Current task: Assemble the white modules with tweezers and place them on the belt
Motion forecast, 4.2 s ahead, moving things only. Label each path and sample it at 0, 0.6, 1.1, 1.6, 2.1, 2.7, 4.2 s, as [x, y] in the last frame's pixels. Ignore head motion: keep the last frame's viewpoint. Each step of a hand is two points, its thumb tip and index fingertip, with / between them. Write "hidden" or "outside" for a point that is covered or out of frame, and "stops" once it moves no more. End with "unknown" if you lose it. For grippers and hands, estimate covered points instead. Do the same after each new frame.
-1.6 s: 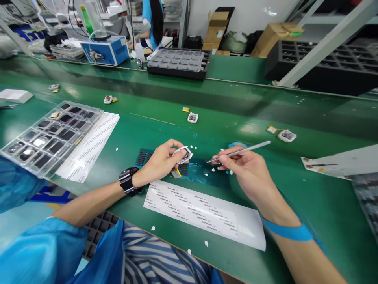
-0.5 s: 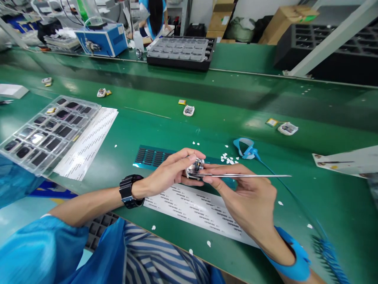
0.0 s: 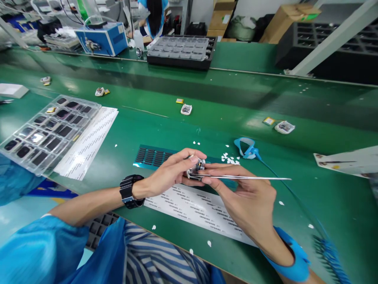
metal tweezers: [242, 177] [250, 171] [248, 176] [234, 180] [237, 179] [247, 172] [255, 188]
white module with yellow battery: [196, 168] [194, 163] [192, 165] [201, 182] [203, 184] [201, 183] [204, 177]
left hand: [203, 158]/[205, 160] [200, 174]/[203, 155] [202, 176]/[202, 157] [208, 191]/[204, 178] [207, 191]/[204, 183] [204, 192]/[199, 176] [207, 182]/[199, 169]
right hand: [204, 174]/[204, 175] [211, 172]/[212, 169] [207, 174]/[209, 174] [214, 190]/[219, 190] [217, 190]/[223, 190] [226, 181]/[232, 180] [211, 178]/[217, 182]

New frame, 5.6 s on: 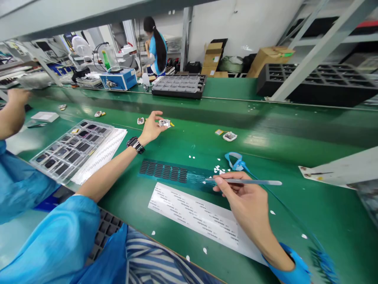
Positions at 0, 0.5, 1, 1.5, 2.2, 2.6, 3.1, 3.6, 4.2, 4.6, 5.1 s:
metal tweezers: [245, 181] [222, 177] [203, 177] [212, 170] [227, 173] [228, 173] [226, 183] [221, 186] [226, 182] [226, 184] [226, 188]
white module with yellow battery: hidden [173, 163] [175, 170] [175, 169] [179, 168] [164, 154] [183, 175] stops
right hand: [214, 174]/[218, 178] [197, 178]/[203, 180] [184, 178]/[186, 180] [194, 174]/[199, 177] [200, 173]/[204, 175] [201, 172]/[206, 174] [195, 183]/[196, 182] [193, 186]/[193, 186] [199, 185]/[199, 182] [198, 186]/[198, 183] [196, 188]/[195, 186]

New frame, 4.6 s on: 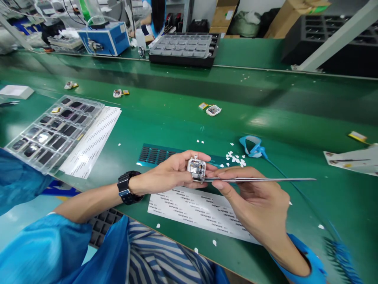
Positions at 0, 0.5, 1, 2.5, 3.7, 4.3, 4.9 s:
metal tweezers: [255, 180] [254, 185] [233, 179] [248, 177] [269, 181] [218, 194] [230, 192]
white module with yellow battery: [197, 168] [195, 168] [194, 180] [197, 169] [195, 174] [200, 184] [198, 181]
left hand: [207, 180]/[211, 161] [205, 183]/[210, 162] [200, 192]/[206, 176] [210, 184]/[209, 160] [204, 185]/[200, 166] [203, 188]/[211, 179] [198, 185]/[207, 175]
right hand: [212, 179]/[216, 177] [210, 181]/[210, 181] [214, 187]/[219, 188] [214, 174]/[221, 175] [224, 172]/[233, 174] [229, 183]/[204, 178] [214, 179]/[210, 184]

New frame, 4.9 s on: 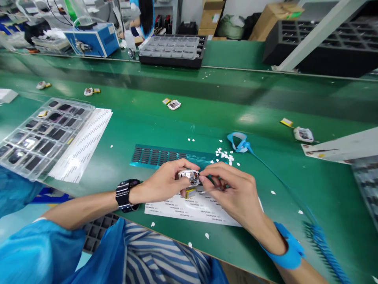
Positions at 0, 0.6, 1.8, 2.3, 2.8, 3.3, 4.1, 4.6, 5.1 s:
metal tweezers: [219, 186] [229, 177] [213, 194] [217, 178] [225, 170] [220, 171] [227, 189] [235, 182] [223, 175]
white module with yellow battery: [189, 177] [185, 174] [189, 178] [193, 176] [192, 180] [194, 177] [197, 190] [176, 135] [152, 120]
left hand: [190, 181]/[198, 172] [191, 173]/[195, 167] [191, 180]/[199, 172] [195, 177]/[202, 173] [195, 178]/[198, 178] [195, 177]/[199, 176] [197, 174]/[206, 166] [169, 129]/[177, 122] [136, 98]/[130, 92]
right hand: [204, 175]/[200, 180] [214, 164]/[209, 165] [201, 175]/[195, 178] [197, 172]/[200, 169] [194, 177]/[196, 176] [197, 175]/[195, 175] [205, 175]/[203, 178] [213, 168]/[211, 172] [213, 165]/[210, 170]

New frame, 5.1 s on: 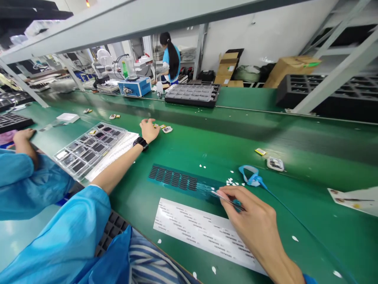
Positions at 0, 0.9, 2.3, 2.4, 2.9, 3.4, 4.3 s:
metal tweezers: [232, 203] [228, 205] [222, 218] [222, 217] [215, 217] [245, 192] [224, 214]
white module with yellow battery: [173, 146] [148, 126] stops
white module with yellow battery: [167, 129] [185, 142] [200, 195] stops
left hand: [160, 126]/[156, 122] [185, 143]/[184, 138] [202, 198]/[205, 193] [202, 199]/[205, 194] [203, 201]/[206, 196] [202, 199]/[204, 194] [202, 198]/[207, 194]
right hand: [222, 191]/[220, 197] [222, 194]/[218, 197] [218, 202]/[210, 202] [220, 202]/[210, 202] [228, 207]/[210, 204] [222, 191]/[219, 195] [219, 200]/[208, 196]

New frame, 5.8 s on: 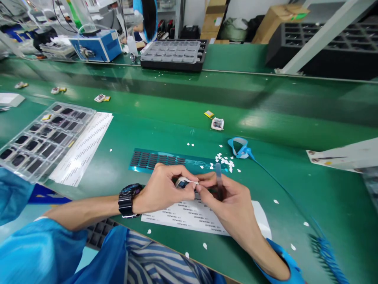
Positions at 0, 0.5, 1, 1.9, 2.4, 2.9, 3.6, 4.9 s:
metal tweezers: [219, 178] [215, 178] [233, 194] [231, 175] [229, 172] [227, 168] [239, 172] [242, 185]
white module with yellow battery: [187, 183] [192, 180] [193, 177] [181, 176] [180, 176] [179, 174] [185, 169] [190, 171]
left hand: [194, 186]/[196, 184] [196, 182]/[200, 178] [193, 171]/[199, 167] [186, 178]/[187, 175] [186, 177]/[187, 176] [186, 180]/[187, 174] [191, 166]/[186, 161] [196, 178]/[198, 159]
right hand: [195, 185]/[196, 189] [198, 181]/[198, 181] [214, 176]/[203, 178] [208, 182]/[210, 181] [205, 181]/[207, 182] [205, 177]/[210, 178] [213, 172]/[218, 174] [203, 175]/[212, 181]

